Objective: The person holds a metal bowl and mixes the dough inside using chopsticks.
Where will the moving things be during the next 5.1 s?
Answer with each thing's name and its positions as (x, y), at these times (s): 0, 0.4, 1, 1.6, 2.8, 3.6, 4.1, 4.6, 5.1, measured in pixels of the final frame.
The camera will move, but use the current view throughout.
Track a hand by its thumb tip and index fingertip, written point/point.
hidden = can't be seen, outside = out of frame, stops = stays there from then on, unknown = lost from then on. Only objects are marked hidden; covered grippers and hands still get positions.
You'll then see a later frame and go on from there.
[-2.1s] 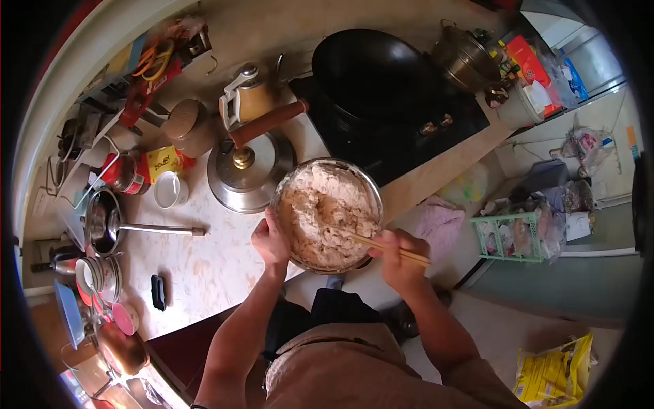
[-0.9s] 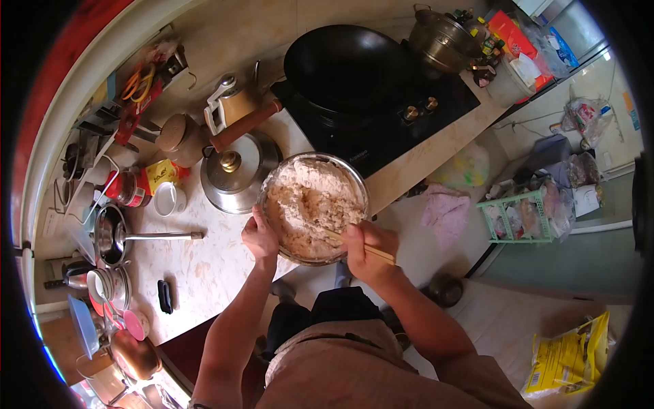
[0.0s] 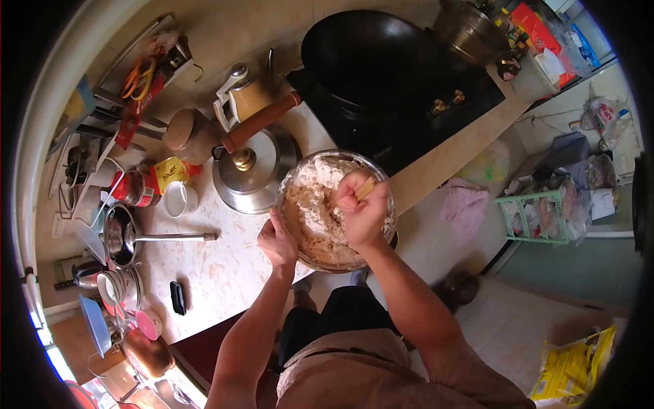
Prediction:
pair of wooden chopsticks: (355, 197) (362, 196) (380, 192) (379, 190) (396, 187) (385, 192) (369, 203) (387, 192) (390, 177)
right hand: (351, 180)/(342, 202) (390, 169)/(362, 205) (424, 166)/(392, 188) (425, 158)/(404, 178) (448, 153)/(433, 164) (435, 169)/(412, 190) (402, 177)/(390, 185) (430, 165)/(423, 177) (443, 141)/(435, 159)

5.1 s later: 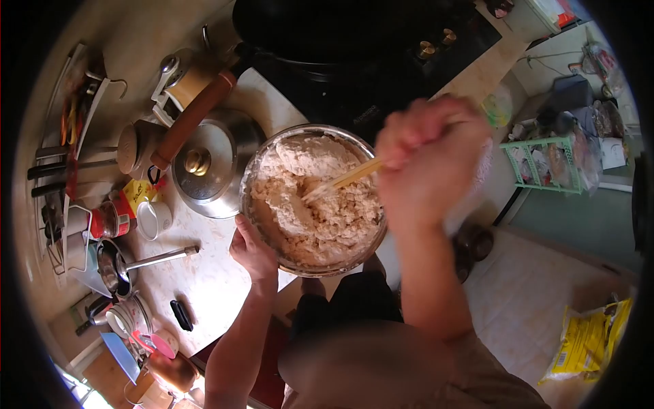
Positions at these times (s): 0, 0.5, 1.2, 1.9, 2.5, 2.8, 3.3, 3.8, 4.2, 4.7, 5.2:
metal bowl of dough: (315, 200) (315, 201) (313, 201) (312, 200) (314, 200) (313, 200) (314, 201) (313, 200) (298, 204) stops
pair of wooden chopsticks: (366, 170) (340, 187) (359, 178) (350, 200) (342, 202) (309, 203) (362, 181) (404, 205) (409, 213) (406, 214) (363, 172)
left hand: (239, 216)/(261, 221) (239, 215)/(261, 223) (239, 215)/(262, 221) (235, 215)/(260, 226) (238, 213)/(261, 225) (237, 216)/(261, 223) (237, 215)/(261, 229) (225, 224)/(250, 234) (291, 271)/(292, 259) (308, 260)/(304, 254) (241, 248)/(258, 257)
right hand: (448, 98)/(438, 130) (394, 134)/(383, 161) (439, 123)/(418, 150) (423, 157)/(396, 193) (448, 145)/(414, 196) (336, 166)/(324, 187) (469, 132)/(452, 159) (489, 149)/(493, 174) (492, 146)/(496, 173) (510, 143)/(508, 173) (475, 133)/(444, 168)

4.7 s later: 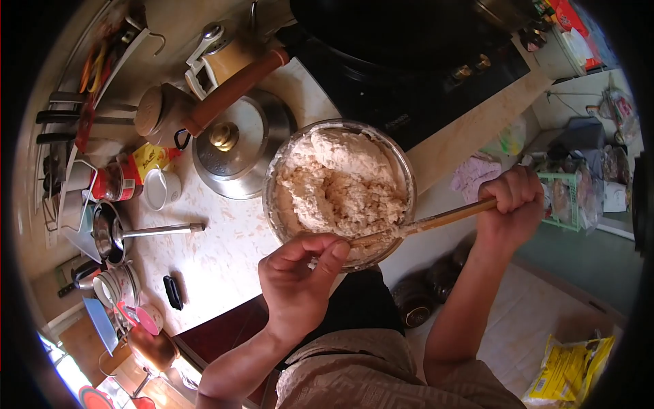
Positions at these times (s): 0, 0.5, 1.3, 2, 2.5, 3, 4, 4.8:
pair of wooden chopsticks: (434, 222) (415, 175) (395, 231) (368, 233) (350, 216) (343, 220) (359, 237) (395, 284)
left hand: (346, 252)/(342, 246) (265, 232)/(279, 243) (255, 207)/(273, 216) stops
right hand: (534, 172)/(529, 198) (517, 160)/(488, 184) (449, 261)/(430, 274) (477, 299)/(438, 297) (408, 217)/(387, 231) (404, 236)/(381, 250) (378, 239)/(375, 247) (388, 279)/(389, 273)

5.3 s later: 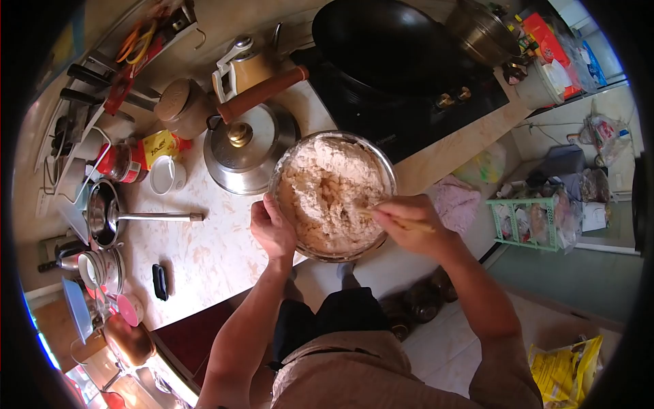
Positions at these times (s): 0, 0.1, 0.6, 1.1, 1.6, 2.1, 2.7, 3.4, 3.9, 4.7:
pair of wooden chopsticks: (393, 219) (399, 217) (368, 254) (414, 250) (381, 252) (380, 267) (403, 241) (403, 250) (368, 263) (392, 249)
right hand: (378, 216)/(379, 211) (385, 212)/(387, 209) (368, 244)/(368, 239) (400, 242)/(403, 238) (381, 256)/(382, 253) (377, 269)/(379, 262) (401, 241)/(403, 235) (392, 243)/(394, 237) (369, 264)/(370, 261) (393, 246)/(394, 239)

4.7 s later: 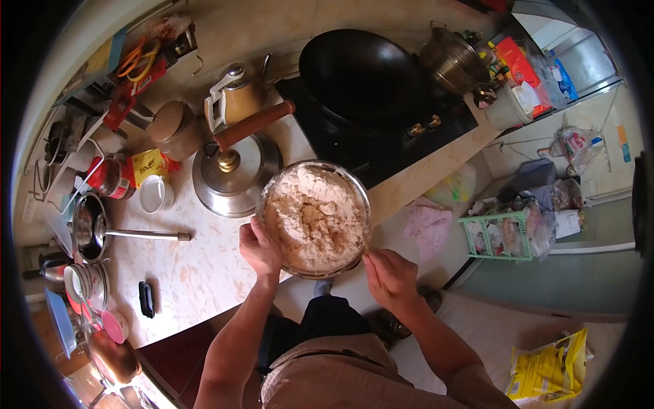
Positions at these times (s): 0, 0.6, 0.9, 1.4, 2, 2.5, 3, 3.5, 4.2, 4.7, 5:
pair of wooden chopsticks: (369, 263) (378, 257) (370, 234) (378, 228) (382, 225) (348, 276) (351, 273) (373, 253) (367, 241) (367, 238) (381, 261)
right hand: (369, 260)/(370, 254) (373, 248)/(376, 250) (363, 226)/(367, 235) (372, 216)/(373, 227) (375, 217)/(371, 224) (348, 288)/(344, 277) (346, 283)/(345, 269) (386, 257)/(388, 255) (378, 250)/(375, 246) (369, 249)/(365, 247) (390, 269)/(389, 262)

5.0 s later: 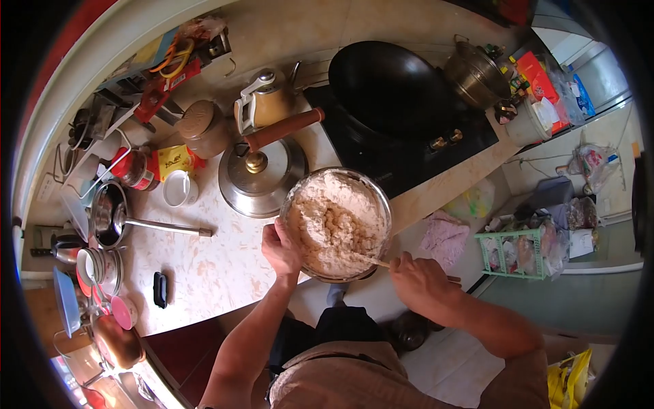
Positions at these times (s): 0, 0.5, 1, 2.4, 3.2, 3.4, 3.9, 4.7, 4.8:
pair of wooden chopsticks: (399, 268) (379, 261) (396, 238) (380, 231) (379, 239) (377, 237) (382, 247) (389, 257) (391, 248)
right hand: (407, 276)/(406, 270) (375, 267)/(376, 265) (398, 246)/(397, 247) (365, 243)/(363, 239) (388, 247)/(390, 247) (384, 245)/(384, 247) (387, 258)/(386, 258) (391, 262)/(390, 263) (398, 256)/(399, 257)

